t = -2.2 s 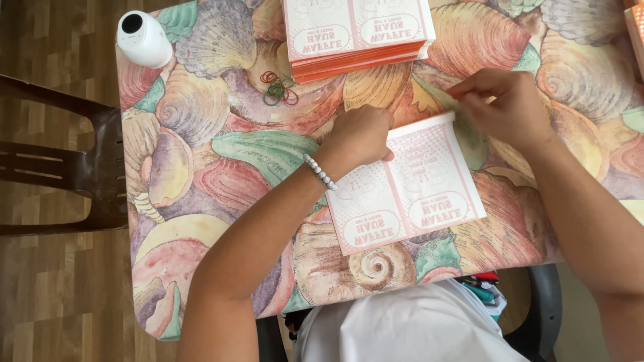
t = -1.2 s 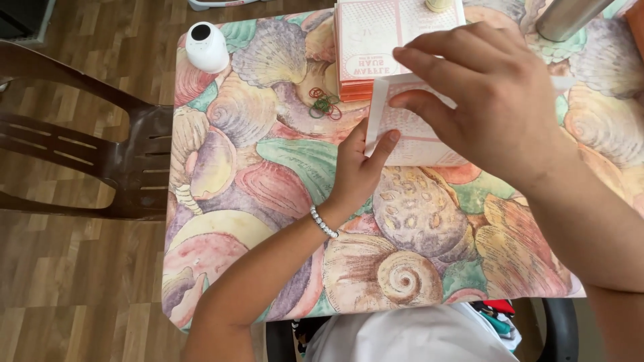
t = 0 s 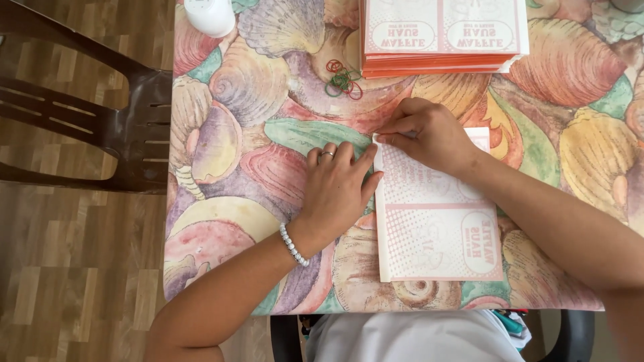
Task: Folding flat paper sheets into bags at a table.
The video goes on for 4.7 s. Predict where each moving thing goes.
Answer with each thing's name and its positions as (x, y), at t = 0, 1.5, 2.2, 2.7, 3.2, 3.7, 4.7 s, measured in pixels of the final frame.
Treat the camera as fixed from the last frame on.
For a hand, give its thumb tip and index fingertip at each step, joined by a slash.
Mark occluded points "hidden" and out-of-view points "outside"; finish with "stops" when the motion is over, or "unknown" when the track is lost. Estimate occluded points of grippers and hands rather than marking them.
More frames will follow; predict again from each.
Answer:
left hand: (383, 173)/(374, 149) (381, 174)/(373, 146) (382, 173)/(375, 145) (383, 173)/(376, 143) (382, 172)/(374, 143) (375, 173)/(398, 140) (393, 159)/(414, 139)
right hand: (382, 139)/(378, 130) (399, 149)/(405, 149) (399, 152)/(410, 157) (400, 148)/(410, 156) (402, 147)/(410, 155) (418, 148)/(417, 151) (456, 149)/(428, 143)

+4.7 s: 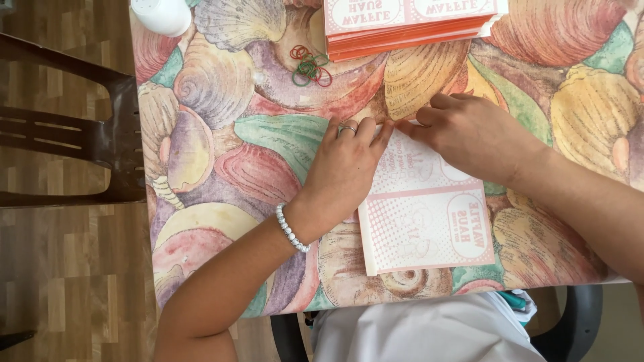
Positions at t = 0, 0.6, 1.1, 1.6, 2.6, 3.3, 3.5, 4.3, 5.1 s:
printed waffle paper sheet / bag: (423, 192) (421, 193) (421, 191) (422, 192) (420, 193) (421, 193) (418, 193) (433, 182) (485, 109)
left hand: (367, 147)/(387, 122) (368, 149)/(393, 125) (379, 147)/(392, 128) (386, 149)/(415, 122) (402, 158)/(421, 121) (402, 155)/(419, 126) (396, 149)/(416, 125) (390, 148)/(397, 121) (399, 119)/(405, 109)
right hand: (433, 129)/(404, 125) (454, 128)/(452, 133) (473, 135)/(478, 130) (481, 126)/(483, 136) (472, 126)/(468, 138) (492, 132)/(490, 135) (510, 111)/(507, 119) (481, 137)/(472, 68) (524, 99)/(532, 74)

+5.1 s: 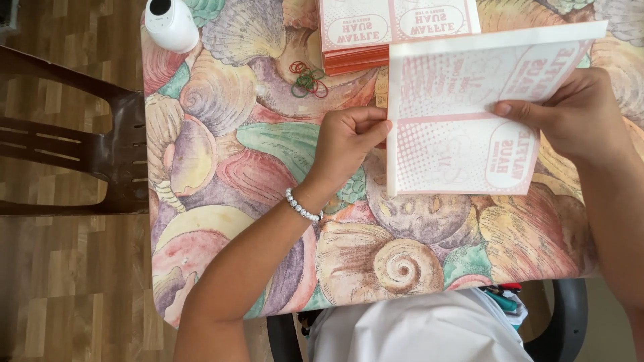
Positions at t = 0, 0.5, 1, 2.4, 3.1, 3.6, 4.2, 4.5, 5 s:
printed waffle paper sheet / bag: (468, 116) (460, 138) (458, 114) (458, 158) (430, 152) (439, 155) (448, 188) (434, 156) (410, 130)
left hand: (393, 124)/(398, 115) (374, 100)/(375, 89) (384, 107)/(382, 92) (416, 152)/(416, 137) (392, 132)/(391, 130) (393, 139)/(393, 136) (406, 147)/(404, 147) (388, 123)/(391, 122) (366, 123)/(369, 115)
right hand: (501, 107)/(507, 86) (513, 122)/(508, 114) (525, 97)/(507, 108) (453, 149)/(491, 122) (443, 193)/(452, 151) (485, 166)/(498, 108) (504, 144)/(520, 125) (433, 101)/(441, 81) (373, 149)/(385, 147)

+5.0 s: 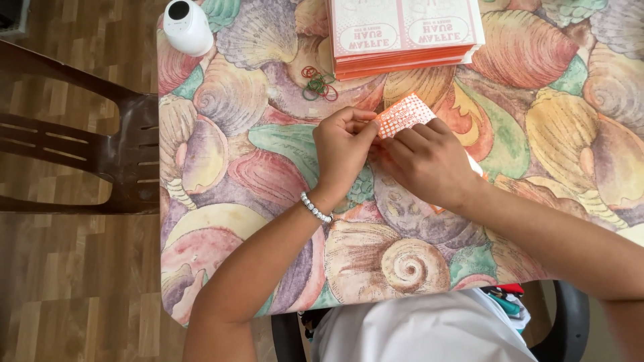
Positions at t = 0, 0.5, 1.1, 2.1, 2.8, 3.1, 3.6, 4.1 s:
printed waffle paper sheet / bag: (418, 131) (443, 138) (442, 140) (445, 139) (442, 141) (426, 146) (439, 140) (436, 142)
left hand: (375, 124)/(378, 117) (399, 145)/(408, 136) (404, 164)/(411, 133) (404, 172)/(412, 127) (406, 171)/(411, 125) (397, 171)/(409, 125) (404, 172)/(412, 127) (406, 171)/(412, 127)
right hand: (382, 149)/(393, 147) (417, 175)/(423, 175) (455, 175)/(448, 173) (506, 173)/(482, 163) (450, 153)/(441, 138) (433, 128)/(423, 117) (471, 148)/(477, 155) (460, 145)/(450, 121)

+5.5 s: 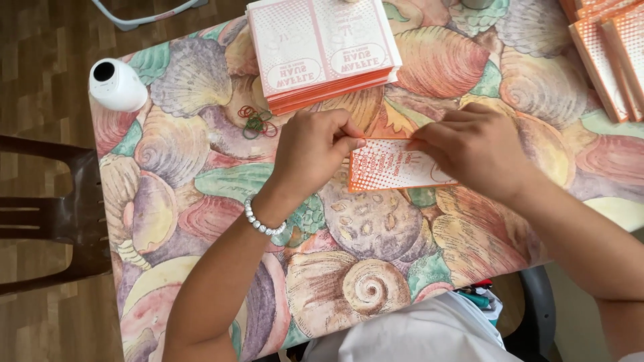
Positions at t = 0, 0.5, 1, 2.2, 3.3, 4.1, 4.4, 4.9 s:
bunch of printed waffle paper sheets: (320, 38) (320, 38) (320, 38) (300, 40) (298, 40) (301, 39) (303, 40) (287, 54)
left hand: (358, 139)/(360, 138) (306, 94)/(305, 92) (285, 95)/(291, 84) (283, 86)/(249, 75) (284, 85)/(277, 82) (286, 86)/(283, 83) (282, 84)/(265, 68) (264, 78)/(256, 70)

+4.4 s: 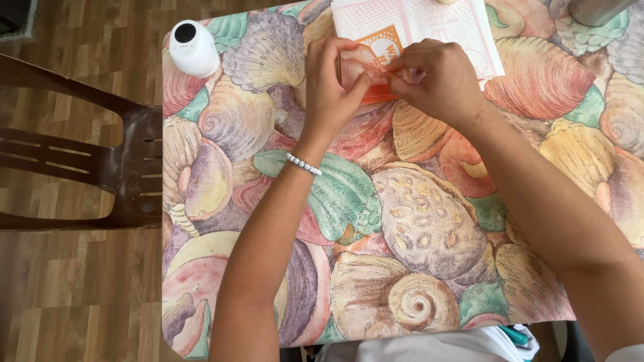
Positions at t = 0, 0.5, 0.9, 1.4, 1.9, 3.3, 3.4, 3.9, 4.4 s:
bunch of printed waffle paper sheets: (415, 32) (396, 44) (386, 76) (410, 58) (442, 87) (447, 94) stops
small cream bottle: (447, 1) (447, 1) (420, 24) outside stops
left hand: (368, 75)/(357, 56) (351, 66)/(342, 56) (334, 55)/(338, 59) (345, 60)/(344, 59) (373, 91)/(367, 68) (364, 97)/(368, 87) (365, 98)/(369, 88) (364, 98)/(365, 106) (366, 102)/(366, 109)
right hand: (395, 74)/(388, 74) (382, 88)/(385, 34) (418, 17)/(421, 2) (476, 51)/outside (491, 99)/(507, 69) (506, 99)/(541, 53) (504, 100)/(540, 52) (505, 99)/(530, 60) (500, 101)/(517, 76)

